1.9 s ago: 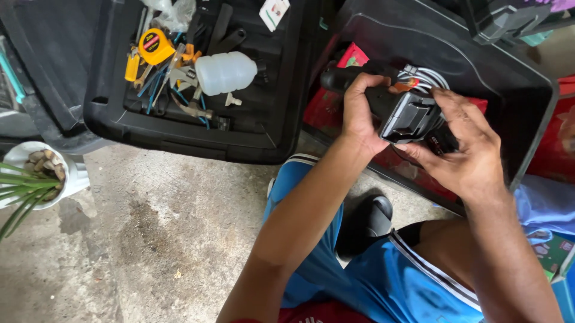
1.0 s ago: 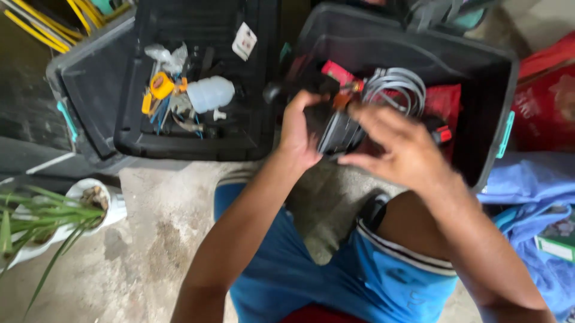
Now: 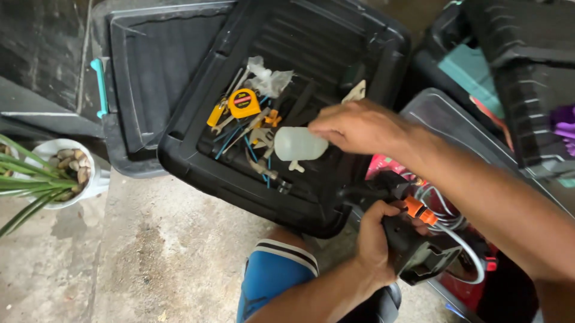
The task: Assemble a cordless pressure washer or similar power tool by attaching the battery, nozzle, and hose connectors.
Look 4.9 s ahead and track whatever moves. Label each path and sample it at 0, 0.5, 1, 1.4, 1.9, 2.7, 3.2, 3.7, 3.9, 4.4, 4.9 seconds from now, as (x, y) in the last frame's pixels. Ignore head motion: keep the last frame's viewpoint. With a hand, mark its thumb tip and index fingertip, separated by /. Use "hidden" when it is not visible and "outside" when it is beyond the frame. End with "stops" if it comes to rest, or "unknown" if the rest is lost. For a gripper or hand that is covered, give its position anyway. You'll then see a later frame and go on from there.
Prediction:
black cordless pressure washer gun: (395, 224) (381, 217) (385, 219) (388, 222) (389, 215) (479, 211) (504, 206) (504, 207) (507, 208) (502, 208) (501, 206)
silver open-end wrench: (237, 88) (237, 88) (237, 88) (248, 72) (258, 78) outside (508, 306) (505, 309) (505, 310) outside outside
metal spray lance with red nozzle: hidden hidden hidden hidden hidden (566, 196) outside outside outside outside (574, 194)
crumpled clear plastic bag: (269, 79) (256, 78) (272, 91) (291, 74) stops
left hand: (395, 208)/(408, 204) (377, 202)/(392, 201) (385, 206)/(399, 203) (389, 208)/(407, 205) (387, 198)/(399, 198) (462, 218)/(479, 216) (493, 224)/(505, 218) (497, 233)/(507, 225) (500, 233)/(508, 225) (499, 234)/(507, 227) (499, 227)/(506, 221)
right hand: (321, 137)/(314, 132) (276, 100)/(245, 96) (278, 88)/(280, 86) (244, 104)/(222, 101) (284, 65)/(277, 62) outside outside outside outside outside outside

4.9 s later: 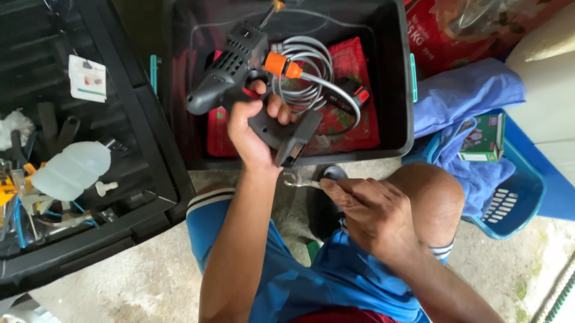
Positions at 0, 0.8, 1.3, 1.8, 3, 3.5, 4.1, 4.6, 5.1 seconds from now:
black cordless pressure washer gun: (237, 83) (250, 102) (250, 101) (245, 93) (251, 85) (272, 89) (250, 82) (284, 67) (275, 70)
silver open-end wrench: (310, 183) (337, 129) (335, 126) (349, 140) (115, 114) (91, 97) (119, 126) stops
metal spray lance with red nozzle: (269, 15) hidden hidden (283, 40) hidden hidden (291, 27) outside outside
left hand: (253, 103)/(260, 89) (249, 84)/(257, 95) (254, 88)/(260, 96) (244, 96)/(254, 91) (274, 90)/(287, 95) (291, 81)/(299, 87) (257, 99)/(264, 91) (267, 129)/(286, 110) (288, 121)/(290, 98)
right hand: (350, 202)/(323, 179) (356, 148)/(346, 132) (355, 149)/(345, 132) (363, 156)/(360, 140) (148, 123)/(135, 114) (123, 106)/(96, 91) (383, 27)/(371, 30) (352, 74)/(329, 88) (340, 63)/(325, 60)

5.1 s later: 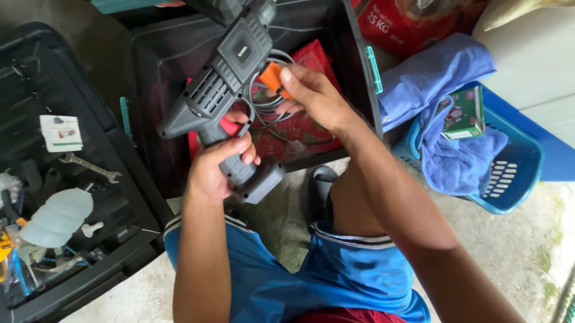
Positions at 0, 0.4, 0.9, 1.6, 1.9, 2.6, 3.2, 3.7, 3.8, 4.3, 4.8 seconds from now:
black cordless pressure washer gun: (220, 94) (232, 105) (238, 107) (248, 110) (193, 95) (201, 109) (238, 117) (235, 116) stops
coiled gray hose with orange connector: (272, 90) (278, 101) (279, 99) (302, 121) (270, 93) (288, 114) stops
metal spray lance with red nozzle: (288, 10) (296, 10) (311, 9) (331, 17) (317, 12) outside (348, 35) (350, 35) (350, 34) (339, 32) (331, 38)
left hand: (241, 141)/(242, 117) (241, 127)/(242, 118) (246, 126)/(237, 123) (253, 128)/(242, 116) (201, 116)/(194, 118) (213, 133)/(202, 120) (241, 139)/(234, 126) (239, 142)/(233, 133) stops
right hand: (284, 76)/(274, 74) (267, 102)/(260, 82) (281, 90)/(288, 91) (282, 104)/(270, 94) (288, 109)/(289, 108) (315, 51)/(311, 50) (349, 34)/(338, 48) (346, 34)/(338, 40) (346, 33)/(337, 23) (337, 39)/(329, 26) (341, 38)/(328, 33)

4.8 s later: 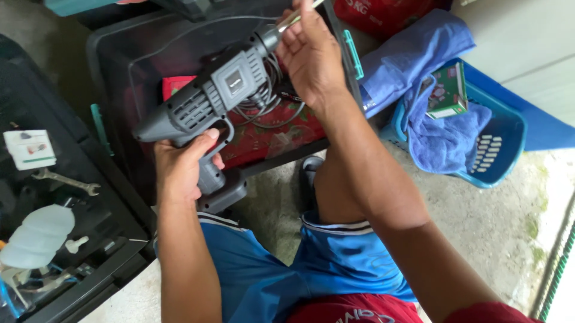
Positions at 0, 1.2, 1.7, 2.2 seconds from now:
black cordless pressure washer gun: (205, 106) (204, 106) (202, 104) (194, 99)
metal spray lance with red nozzle: (301, 13) (298, 21) (299, 23) (275, 54)
left hand: (214, 132)/(205, 124) (213, 132)/(204, 126) (210, 131)/(206, 128) (205, 120)/(202, 118)
right hand: (312, 12)/(298, 9) (305, 15)/(296, 10) (303, 14)/(297, 10) (273, 71)/(274, 65)

